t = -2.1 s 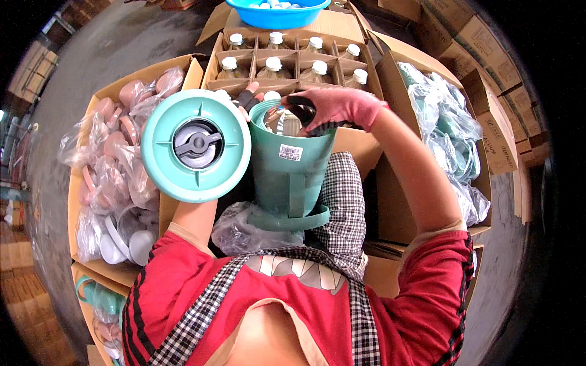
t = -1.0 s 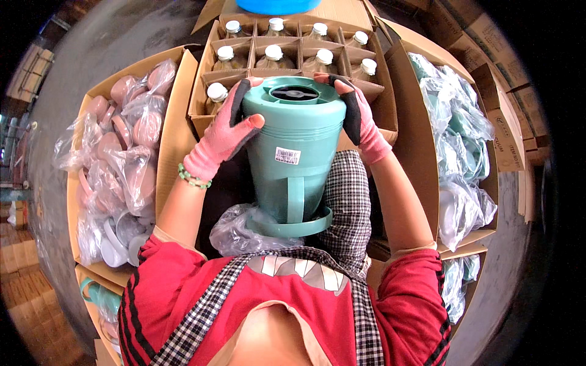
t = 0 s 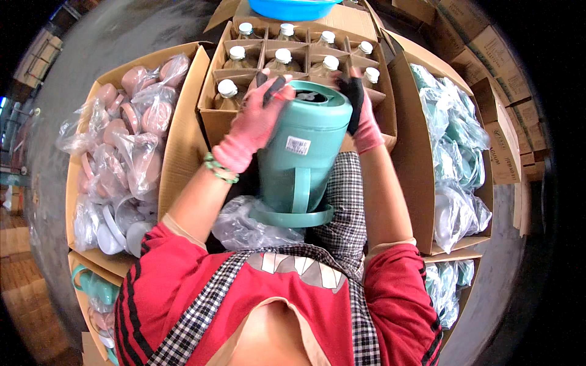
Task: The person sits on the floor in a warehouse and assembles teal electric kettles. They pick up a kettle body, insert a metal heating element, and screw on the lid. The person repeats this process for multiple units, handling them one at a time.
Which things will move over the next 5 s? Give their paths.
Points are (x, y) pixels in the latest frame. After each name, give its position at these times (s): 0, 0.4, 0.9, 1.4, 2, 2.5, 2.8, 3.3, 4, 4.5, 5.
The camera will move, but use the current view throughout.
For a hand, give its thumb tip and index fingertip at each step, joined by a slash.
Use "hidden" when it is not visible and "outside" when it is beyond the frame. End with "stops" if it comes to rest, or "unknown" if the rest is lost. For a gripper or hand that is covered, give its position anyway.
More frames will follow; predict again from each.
teal kettle body: (299, 160) (289, 161) (297, 161) (288, 168) (298, 171) (291, 184) (297, 185) (299, 182) (306, 176) (303, 162) (337, 153)
round teal screw cap: (309, 102) (293, 105) (312, 104) (321, 110) (328, 130) (347, 139) (351, 134) (358, 139) (332, 137) (320, 118) (400, 113)
clear plastic bag: (245, 225) (245, 225) (245, 225) (245, 225) (245, 225) (245, 225) (245, 225) (245, 225) (245, 225) (245, 225) (101, 110)
left hand: (281, 89)/(277, 73) (261, 83)/(273, 82) (300, 104)/(290, 100) (296, 94)/(286, 103) (271, 101)/(290, 102) (284, 100)/(309, 112) (295, 102)/(320, 117) (299, 101)/(320, 116) (275, 99)/(299, 100) (260, 112)/(276, 112) (71, 141)/(67, 135)
right hand: (354, 72)/(327, 80) (331, 85)/(317, 87) (362, 73)/(336, 81) (347, 90)/(328, 91) (345, 134)/(326, 113) (366, 148)/(354, 144) (325, 121)/(341, 136) (330, 127)/(348, 141) (314, 137)/(336, 132) (293, 220)/(305, 209) (336, 211)/(344, 200)

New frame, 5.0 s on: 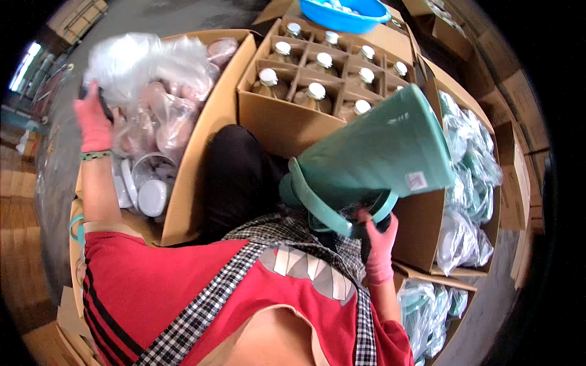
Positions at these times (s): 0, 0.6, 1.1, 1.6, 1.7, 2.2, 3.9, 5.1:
teal kettle body: (366, 160) (336, 164) (336, 164) (336, 164) (336, 164) (355, 165) (434, 203) (422, 322)
round teal screw cap: (430, 135) (367, 108) (367, 108) (367, 108) (367, 108) (356, 121) hidden hidden
clear plastic bag: (142, 66) (272, 53) (338, 47) (326, 25) (350, 21) (350, 124) (430, 204) (400, 330)
left hand: (103, 90)/(99, 83) (279, 153)/(278, 133) (237, 85)/(222, 52) outside (279, 14)/outside (267, 185)/(281, 173) (380, 164)/outside (427, 192)/(459, 184)
right hand: (356, 216)/(364, 207) (398, 213)/(386, 153) (429, 124)/(400, 100) (416, 108)/(411, 94) (413, 97)/(414, 87) (365, 231)/(362, 221) (444, 197)/(449, 185) (429, 344)/(441, 340)

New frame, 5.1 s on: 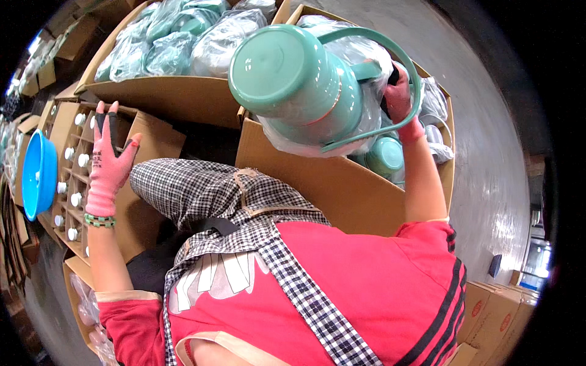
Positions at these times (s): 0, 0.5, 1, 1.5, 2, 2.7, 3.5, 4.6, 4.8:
teal kettle body: (320, 101) (342, 109) (342, 131) (376, 123) (355, 142) (360, 140) (360, 140) hidden hidden
clear plastic bag: (334, 128) (330, 125) (338, 110) (348, 115) (368, 115) (372, 121) (367, 140) hidden hidden
teal kettle body: hidden hidden hidden hidden hidden hidden (362, 90) (46, 211) (54, 269)
clear plastic bag: hidden hidden hidden hidden hidden hidden (361, 77) (50, 215) (52, 269)
left hand: (135, 135)/(116, 101) (135, 155)/(119, 125) (148, 162)/(130, 136) (131, 171)/(117, 151) (131, 175)/(117, 159) (127, 190)/(117, 176) (130, 199)/(119, 186) (97, 214)/(74, 197) (82, 264)/(58, 280)
right hand: (368, 79)/(366, 58) (379, 118)/(371, 110) (346, 133)/(354, 118) (439, 87)/(428, 70) (377, 145)/(373, 139) (372, 87)/(379, 80) (363, 82)/(371, 75) unknown

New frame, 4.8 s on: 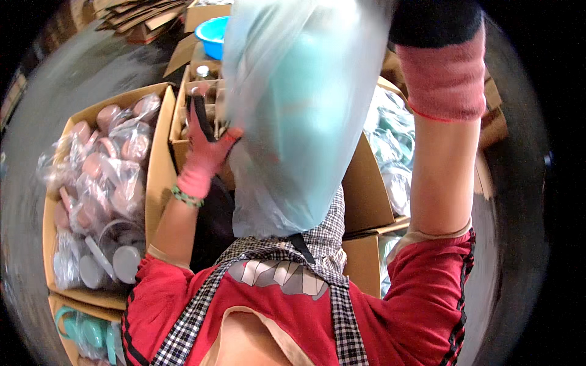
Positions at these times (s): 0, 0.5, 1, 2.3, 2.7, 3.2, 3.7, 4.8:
teal kettle body: (302, 119) (259, 142) (277, 142) (313, 185) (300, 186) (318, 124) (255, 181) (251, 187)
round teal screw cap: hidden hidden hidden hidden hidden (237, 107) (253, 121) (246, 137)
clear plastic bag: (300, 114) (248, 135) (268, 192) (282, 209) (270, 201) (274, 197) (203, 214) (208, 226)
left hand: (245, 130)/(203, 89) (234, 209)/(214, 180) (238, 219)/(224, 192) (233, 228)/(228, 201) (233, 222)/(229, 196) (253, 241)/(260, 227) (208, 254)/(211, 247) (196, 119)/(214, 115)
right hand: outside (318, 135)/(335, 87) (392, 173)/(400, 150) (426, 128)/(412, 135) (332, 197)/(320, 156) (402, 108)/(406, 95) (261, 246)/(261, 226) (285, 98)/(265, 102)

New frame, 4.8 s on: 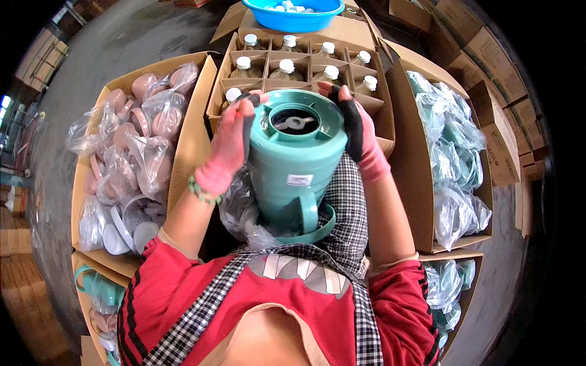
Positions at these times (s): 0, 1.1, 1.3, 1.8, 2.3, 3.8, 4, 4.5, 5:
teal kettle body: (295, 178) (290, 178) (288, 167) (289, 174) (293, 168) stops
round teal screw cap: (297, 126) (291, 122) (287, 114) (290, 118) (310, 60) (238, 77) (210, 89) (161, 90) (201, 131)
shiny silver liner: hidden hidden hidden hidden hidden (339, 103) (362, 65) (260, 30) (289, 81)
left hand: (239, 100)/(262, 95) (240, 107)/(263, 94) (217, 90)/(227, 81) (238, 87)/(263, 84) (277, 99)/(269, 48) (233, 96)/(238, 91) (208, 97)/(224, 86) (194, 47)/(212, 40) (209, 106)/(230, 100)
right hand: (347, 88)/(323, 89) (338, 118)/(333, 97) (342, 102)/(334, 88) (325, 120)/(333, 97) (425, 52)/(390, 26) (340, 90)/(355, 82) (403, 30)/(406, 36) (327, 96)/(333, 67) (318, 95)/(334, 59)

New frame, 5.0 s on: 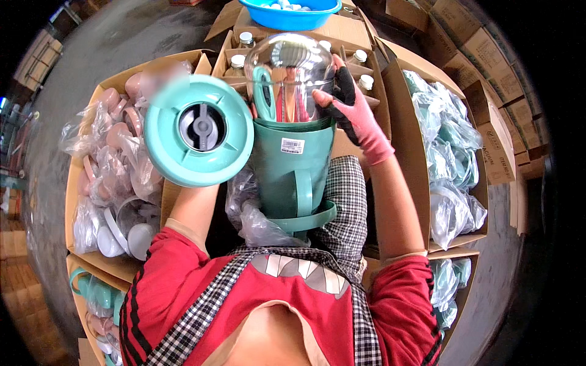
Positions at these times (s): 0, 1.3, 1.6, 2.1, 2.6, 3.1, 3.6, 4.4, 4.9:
round teal screw cap: (199, 130) (295, 101) (302, 108) (303, 110) (298, 111) (295, 112) (308, 115) (285, 114) (312, 120)
left hand: (207, 104)/(229, 99) (278, 122)/(251, 67) (286, 128)/(269, 85) (252, 77)/(286, 80) (247, 70)/(287, 87) (257, 82)/(274, 85) (281, 94)/(292, 89) (242, 92)/(256, 94) (281, 105)/(275, 94)
right hand: (317, 95)/(334, 59) (338, 83)/(324, 76) (343, 95)/(325, 89) (337, 87)/(319, 91) (334, 92)/(317, 88) (347, 104)/(335, 100) (356, 88)/(327, 92) (323, 123)/(316, 108) (349, 88)/(333, 85)

